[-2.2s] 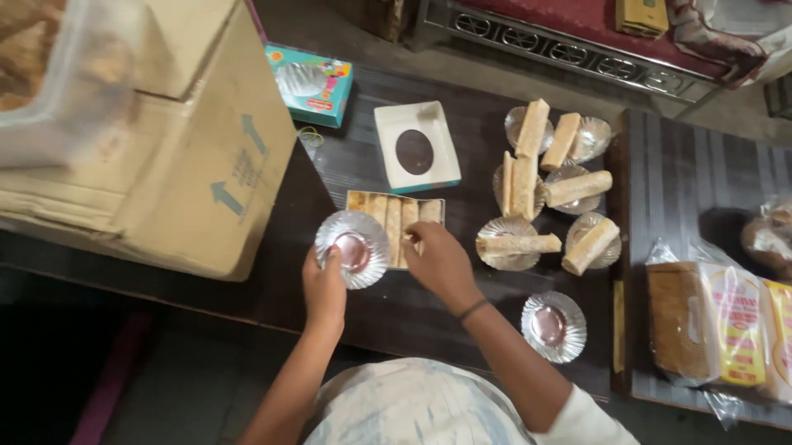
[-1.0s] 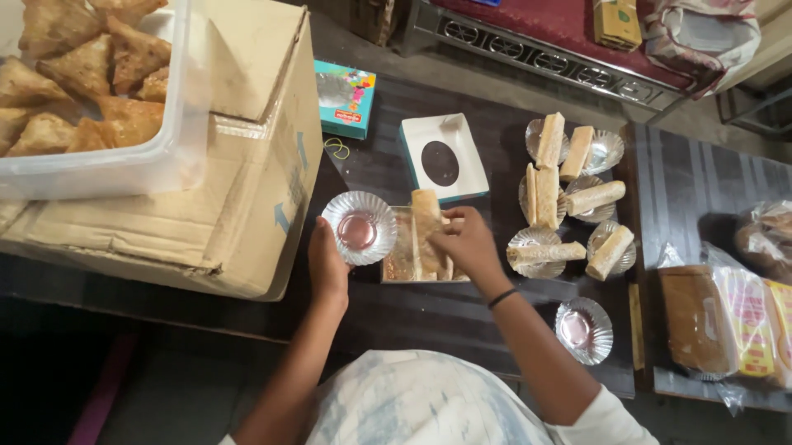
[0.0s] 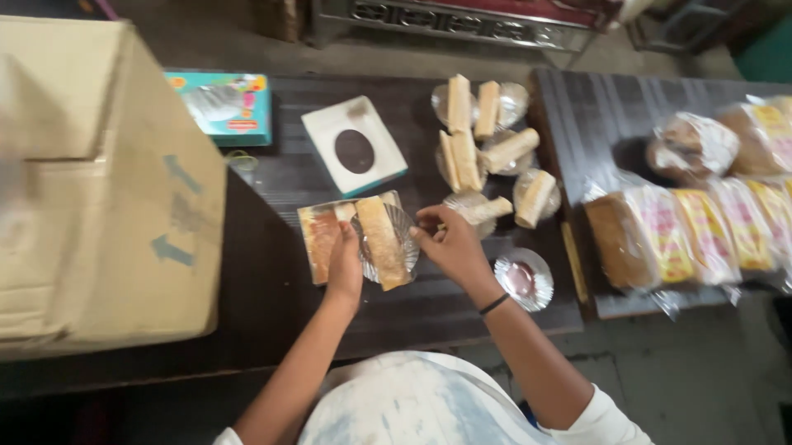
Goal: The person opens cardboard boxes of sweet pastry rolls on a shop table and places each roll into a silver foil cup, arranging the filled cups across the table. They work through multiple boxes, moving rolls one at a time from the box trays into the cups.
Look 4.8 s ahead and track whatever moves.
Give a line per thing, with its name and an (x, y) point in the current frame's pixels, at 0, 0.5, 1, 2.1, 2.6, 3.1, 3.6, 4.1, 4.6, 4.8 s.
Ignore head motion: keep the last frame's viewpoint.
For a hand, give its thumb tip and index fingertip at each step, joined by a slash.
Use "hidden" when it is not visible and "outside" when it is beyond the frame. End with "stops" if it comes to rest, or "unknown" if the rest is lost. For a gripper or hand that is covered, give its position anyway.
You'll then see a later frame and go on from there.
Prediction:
silver foil cup: (384, 241) (467, 290) (451, 283) stops
pastry roll: (381, 242) (470, 287) (452, 284) stops
silver foil cup: hidden hidden hidden hidden (534, 275) (436, 268) (291, 265) (297, 260) (288, 254) (319, 246)
pastry roll: hidden (361, 240) (361, 240) (361, 240) (361, 240) (361, 240) (361, 240) (354, 224) (361, 223) (351, 223)
left hand: (343, 222)/(370, 218) (449, 278)/(454, 277) (454, 276)/(443, 261) (460, 286)/(462, 273) (445, 276)/(446, 264) (396, 278)/(403, 265) (261, 271)/(273, 266) (259, 267)/(280, 254) (249, 263)/(269, 254) (281, 248)/(299, 244)
right hand: (416, 232)/(421, 218) (493, 300)/(490, 293) (556, 301)/(552, 281) (551, 276)/(561, 264) (564, 262)/(570, 258) (467, 247)/(466, 235) (340, 244)/(350, 235) (331, 257)/(337, 236) (357, 228)/(363, 217) (348, 233)/(355, 212)

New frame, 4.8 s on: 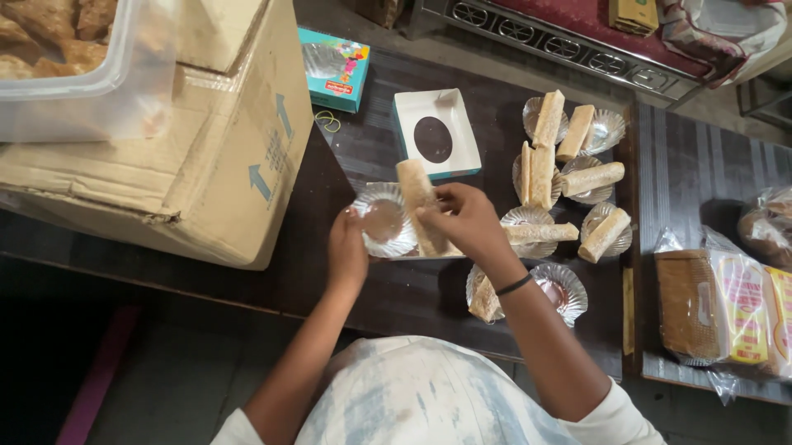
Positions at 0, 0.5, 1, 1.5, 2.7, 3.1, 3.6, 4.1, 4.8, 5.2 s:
silver foil cup: (384, 220) (421, 228) (460, 234) (565, 300) (684, 325) stops
pastry roll: (421, 206) (421, 215) (461, 227) (568, 295) (710, 318) stops
stack of silver foil cups: (557, 294) (557, 294) (557, 294) (557, 294) (539, 311) (536, 301) (536, 307) (560, 318) (552, 295) (545, 302)
left hand: (352, 210)/(366, 212) (381, 205)/(400, 204) (423, 211)/(436, 211) (525, 250)/(527, 257) (568, 350)/(567, 349) (558, 342)/(559, 344) (560, 341)/(559, 346) (622, 319)/(629, 298) (589, 254)/(619, 277) (574, 259)/(593, 273)
right hand: (423, 213)/(432, 196) (427, 213)/(437, 200) (482, 240)/(481, 237) (572, 315)/(567, 312) (654, 351)/(651, 351) (600, 294)/(609, 279) (586, 311)/(596, 289) (625, 304)/(627, 300) (658, 282)/(666, 263) (621, 286)/(627, 261)

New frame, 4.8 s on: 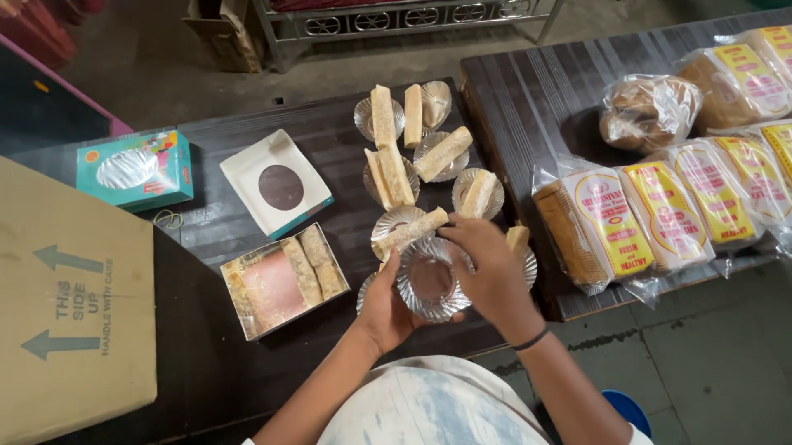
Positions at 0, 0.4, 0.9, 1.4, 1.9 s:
stack of silver foil cups: (433, 278) (429, 288) (434, 291) (437, 290) (446, 305)
left hand: (392, 247)/(439, 251) (388, 256)/(419, 256) (383, 258)/(424, 262) (391, 261)/(426, 259) (414, 279)/(424, 267)
right hand: (454, 248)/(448, 229) (423, 268)/(408, 246) (426, 269)/(415, 248) (437, 278)/(407, 255) (461, 263)/(457, 262)

